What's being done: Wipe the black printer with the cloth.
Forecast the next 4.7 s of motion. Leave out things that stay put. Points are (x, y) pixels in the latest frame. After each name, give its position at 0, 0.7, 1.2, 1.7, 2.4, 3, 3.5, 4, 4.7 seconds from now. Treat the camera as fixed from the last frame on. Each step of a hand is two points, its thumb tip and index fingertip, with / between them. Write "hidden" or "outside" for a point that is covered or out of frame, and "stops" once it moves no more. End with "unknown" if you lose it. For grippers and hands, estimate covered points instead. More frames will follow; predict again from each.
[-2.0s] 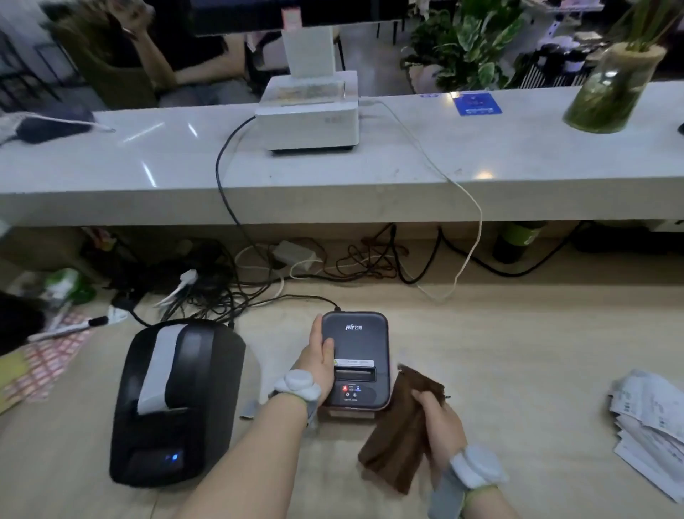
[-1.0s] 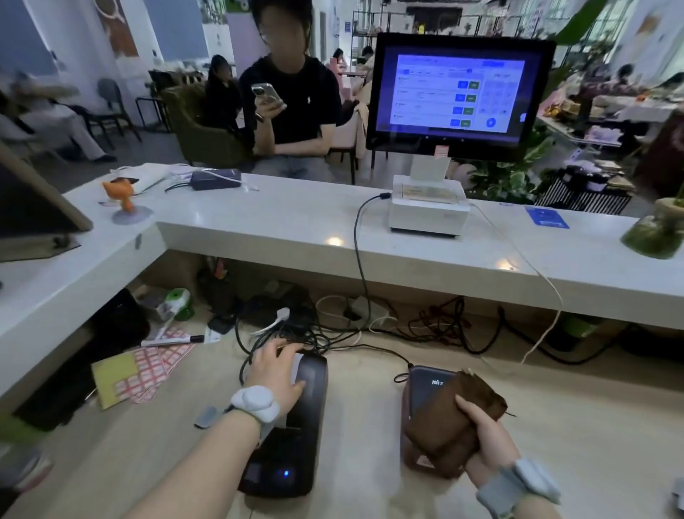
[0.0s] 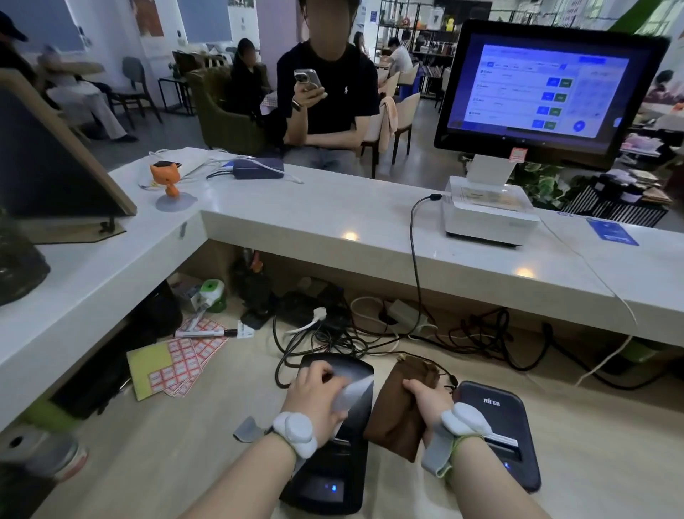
brown cloth: (400, 409) (355, 342) (322, 354) (311, 365) (312, 374) (355, 366) (328, 375) (344, 383) (319, 405)
white receipt paper strip: (351, 396) (334, 477) (337, 492) stops
left hand: (346, 408)/(350, 377) (318, 424)/(321, 441) (323, 430)/(300, 369) (330, 415)/(307, 377) (319, 424)/(300, 389) (326, 418)/(302, 378) (323, 418)/(311, 389) (325, 417)/(302, 381) (293, 445)/(298, 435)
right hand: (402, 381)/(412, 380) (356, 356)/(359, 346) (321, 364)/(321, 335) (307, 377)/(297, 345) (296, 389)/(283, 356) (364, 388)/(358, 344) (310, 391)/(290, 353) (357, 404)/(337, 357) (302, 426)/(272, 395)

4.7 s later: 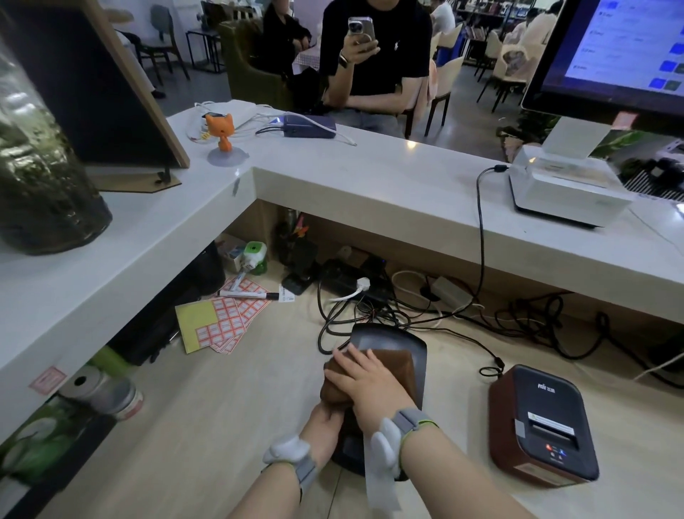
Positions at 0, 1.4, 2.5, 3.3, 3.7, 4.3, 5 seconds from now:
brown cloth: (372, 375) (379, 400) (419, 414) (405, 446) (362, 442) (362, 435) (327, 433)
white receipt paper strip: (379, 482) (379, 482) (388, 452) (383, 372) (391, 375) stops
left hand: (341, 410)/(345, 401) (323, 427)/(327, 405) (366, 439)/(378, 413) (369, 379)/(368, 378) (365, 384)/(366, 367) (334, 391)/(338, 379) (316, 427)/(332, 409)
right hand: (354, 394)/(324, 361) (359, 429)/(329, 399) (448, 432)/(417, 387) (427, 467)/(399, 412) (380, 467)/(365, 412) (381, 459)/(363, 411) (347, 449)/(336, 412)

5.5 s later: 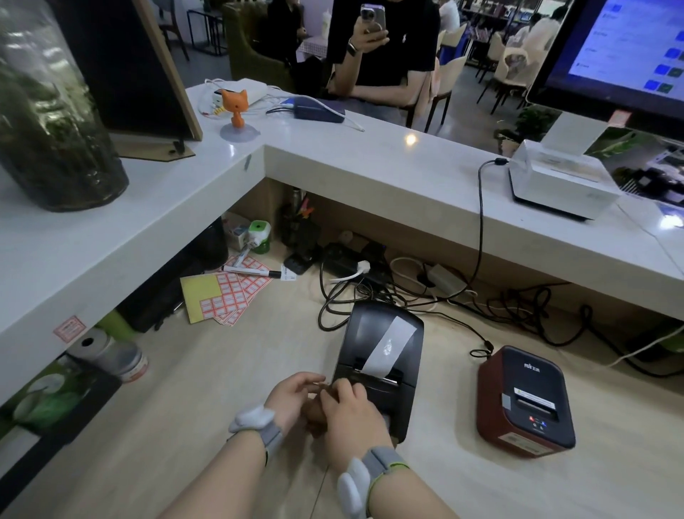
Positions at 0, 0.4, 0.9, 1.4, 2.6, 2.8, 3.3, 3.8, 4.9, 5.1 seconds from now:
brown cloth: (315, 411) (318, 437) (380, 455) (415, 394) (337, 438) (329, 434) (418, 411) (428, 372) (425, 356) (425, 349)
left hand: (305, 397)/(322, 383) (320, 382)/(330, 380) (322, 381)/(332, 382) (320, 382)/(331, 384) (325, 391)/(335, 388) (316, 390)/(329, 394) (331, 354)/(340, 354) (347, 326)/(351, 320) (359, 317)/(358, 308) (356, 319)/(357, 309)
right hand: (333, 422)/(326, 394) (336, 440)/(328, 415) (393, 466)/(379, 421) (435, 413)/(414, 368) (356, 443)/(347, 419) (345, 443)/(323, 414) (426, 415)/(409, 375) (433, 370)/(422, 342) (425, 326)/(401, 343) (422, 322)/(406, 338)

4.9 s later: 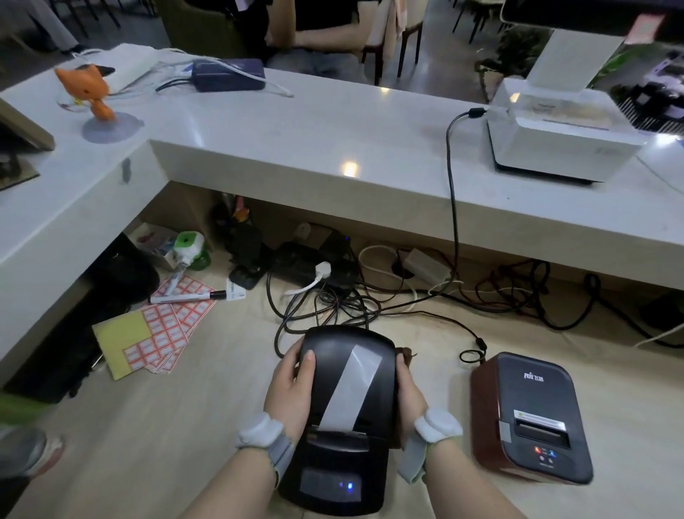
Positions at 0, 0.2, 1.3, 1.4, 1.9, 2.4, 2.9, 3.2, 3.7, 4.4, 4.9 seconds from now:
brown cloth: (402, 380) (401, 373) (391, 342) (391, 339) (390, 334) (386, 337) (393, 441) (390, 426) (397, 390) (386, 461) (397, 428)

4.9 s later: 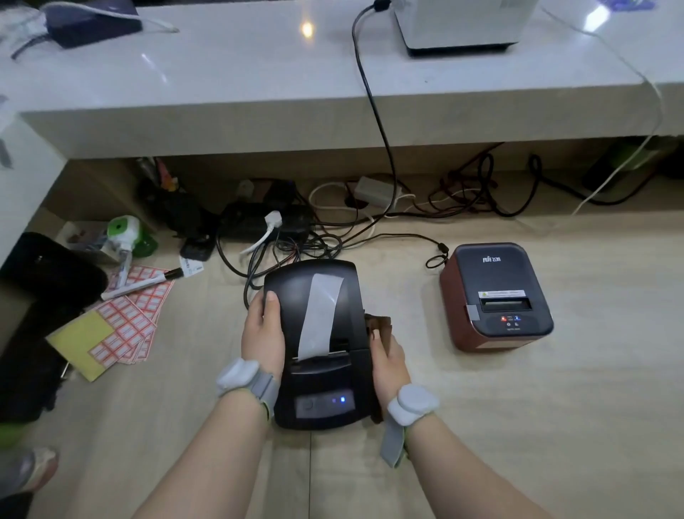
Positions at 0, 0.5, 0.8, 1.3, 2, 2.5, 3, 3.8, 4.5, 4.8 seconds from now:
brown cloth: (377, 340) (371, 411) (362, 429) (340, 434) (312, 440) (299, 445) (249, 464) (251, 405) (270, 394) (272, 399)
left hand: (266, 293)/(263, 285) (267, 293)/(267, 283) (270, 292)/(268, 281) (270, 293)/(270, 282) (270, 293)/(270, 279) (273, 293)/(269, 280) (248, 445)/(253, 424) (254, 423)/(238, 412) (273, 397)/(261, 373) (273, 403)/(262, 374)
right hand: (372, 330)/(361, 340) (361, 381)/(376, 375) (384, 398)/(376, 394) (369, 405)/(327, 398) (331, 424)/(309, 410) (317, 429)/(288, 422) (274, 431)/(249, 444) (250, 445)/(254, 444) (348, 259)/(353, 240) (355, 263)/(344, 253)

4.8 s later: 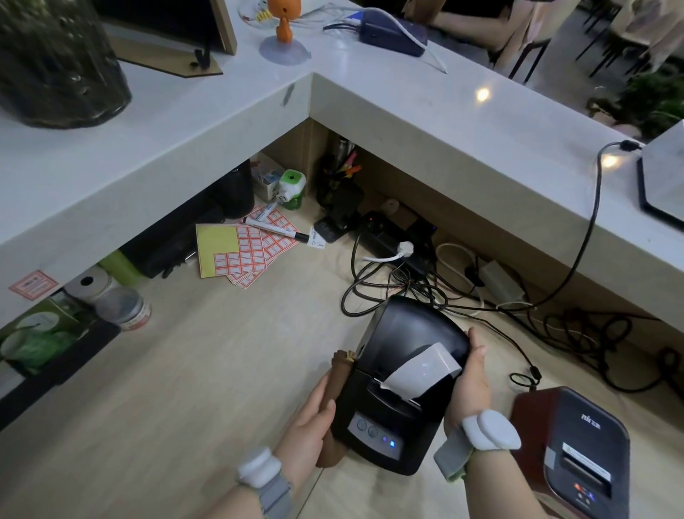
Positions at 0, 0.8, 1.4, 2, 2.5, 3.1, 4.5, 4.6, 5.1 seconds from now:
brown cloth: (336, 398) (343, 369) (351, 355) (354, 350) (374, 307) (370, 318) (430, 294) (434, 297) (437, 309)
left hand: (335, 402)/(338, 370) (341, 377)/(348, 353) (349, 367)/(356, 342) (352, 362)/(359, 336) (372, 322)/(378, 299) (366, 329)/(372, 305) (418, 285)/(432, 289) (424, 288)/(434, 293) (432, 299)/(430, 301)
right hand: (482, 342)/(468, 324) (466, 352)/(468, 330) (465, 353)/(456, 332) (464, 353)/(453, 333) (464, 352)/(459, 332) (463, 351)/(454, 331) (459, 342)/(464, 327) stops

